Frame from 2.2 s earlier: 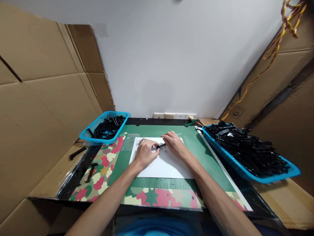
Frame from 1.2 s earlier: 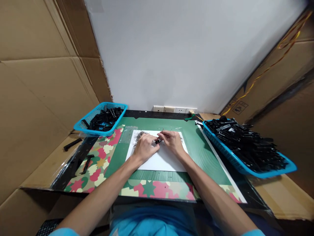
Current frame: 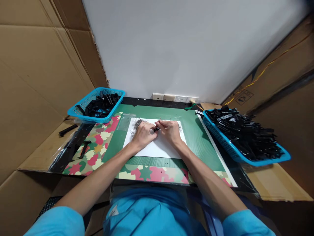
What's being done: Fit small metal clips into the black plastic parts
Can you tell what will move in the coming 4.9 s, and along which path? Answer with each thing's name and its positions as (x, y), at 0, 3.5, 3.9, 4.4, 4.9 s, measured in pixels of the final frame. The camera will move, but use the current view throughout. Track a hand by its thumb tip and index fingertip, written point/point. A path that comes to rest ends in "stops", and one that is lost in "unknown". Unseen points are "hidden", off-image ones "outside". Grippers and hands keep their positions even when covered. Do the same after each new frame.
left hand: (156, 131)/(156, 131) (214, 75)/(207, 85) (107, 96)/(106, 100) unknown
right hand: (156, 122)/(159, 130) (163, 121)/(162, 124) (159, 126)/(155, 129) (162, 122)/(160, 125) (163, 130)/(162, 130)

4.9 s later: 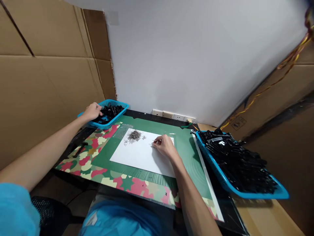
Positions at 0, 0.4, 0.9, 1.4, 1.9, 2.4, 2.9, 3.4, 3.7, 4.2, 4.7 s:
black plastic part: hidden (104, 103) (123, 106) (148, 126) (143, 133) (146, 140) (148, 137) (148, 139) (148, 138) (147, 137) (149, 139)
left hand: (106, 104)/(100, 108) (106, 101)/(100, 104) (121, 108)/(123, 104) (147, 124)/(149, 123) (146, 127)/(145, 132) (152, 135)/(151, 136) (154, 139)/(154, 140) (154, 141)/(152, 142) (154, 140)/(152, 141) (153, 138)/(154, 137) (153, 141)/(155, 141)
right hand: (154, 144)/(153, 144) (155, 146)/(154, 147) (154, 145)/(155, 145) (154, 143)/(153, 144) (154, 145)/(153, 146) (157, 143)/(156, 141) (153, 140)/(155, 136) (153, 139)/(155, 137) (152, 139)/(154, 137) (153, 138)/(154, 133) (153, 139)/(155, 134)

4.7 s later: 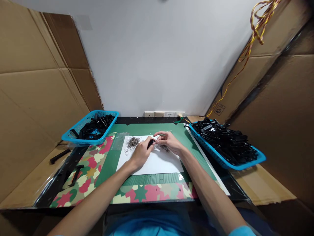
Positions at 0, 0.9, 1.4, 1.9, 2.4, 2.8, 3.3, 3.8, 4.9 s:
left hand: (155, 144)/(156, 143) (156, 141)/(155, 142) (153, 136)/(153, 138) (150, 135)/(152, 138) (149, 134)/(152, 139) (149, 135)/(152, 138) (151, 137)/(153, 137) stops

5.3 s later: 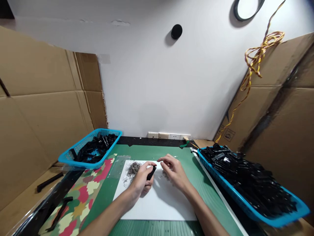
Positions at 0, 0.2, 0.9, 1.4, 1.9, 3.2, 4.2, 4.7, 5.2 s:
black plastic part: (151, 173) (152, 176) (153, 178) (153, 178) (153, 177) (156, 175) (153, 171) (142, 156) (137, 154)
left hand: (155, 165)/(155, 166) (156, 168)/(154, 172) (155, 168)/(153, 174) (155, 168)/(153, 174) (156, 166)/(157, 173) (156, 180)/(154, 176) (155, 171)/(153, 168) (141, 158)/(140, 155) (136, 155)/(135, 153)
right hand: (162, 161)/(157, 161) (161, 161)/(156, 162) (156, 162)/(157, 169) (157, 162)/(157, 168) (158, 161)/(158, 167) (157, 163)/(159, 167) (164, 158)/(163, 161) (162, 170)/(160, 171) (149, 170)/(148, 171)

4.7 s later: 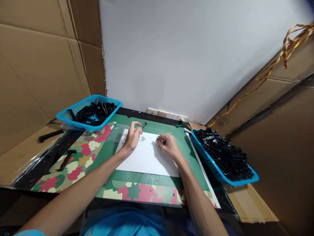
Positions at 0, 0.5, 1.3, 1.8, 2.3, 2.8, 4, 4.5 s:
black plastic part: (143, 127) (137, 125) (145, 132) (146, 130) (149, 131) (148, 139) (153, 129) (152, 130)
left hand: (141, 128)/(141, 126) (137, 125)/(136, 123) (151, 132)/(151, 136) (151, 132)/(151, 136) (150, 134)/(153, 136) (152, 141)/(150, 140) (148, 132)/(148, 131) (148, 133)/(148, 132)
right hand: (158, 141)/(156, 141) (146, 139)/(145, 140) (153, 132)/(152, 133) (155, 131)/(153, 130) (155, 135)/(154, 136) (154, 138)/(153, 139) (154, 137)/(152, 137) (154, 136)/(151, 137)

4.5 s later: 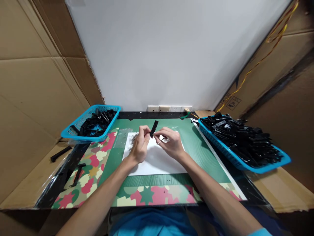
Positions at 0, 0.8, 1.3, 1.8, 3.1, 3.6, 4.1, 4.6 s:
black plastic part: (154, 129) (155, 129) (154, 130) (155, 133) (156, 139) stops
left hand: (149, 133)/(149, 132) (150, 136)/(150, 133) (150, 135)/(150, 133) (151, 131)/(148, 131) (154, 142)/(154, 142) stops
right hand: (156, 136)/(154, 137) (158, 137)/(154, 139) (157, 138)/(153, 139) (158, 136)/(153, 136) (165, 131)/(160, 134) (162, 138)/(165, 139) (162, 129)/(163, 131) (159, 138)/(157, 137)

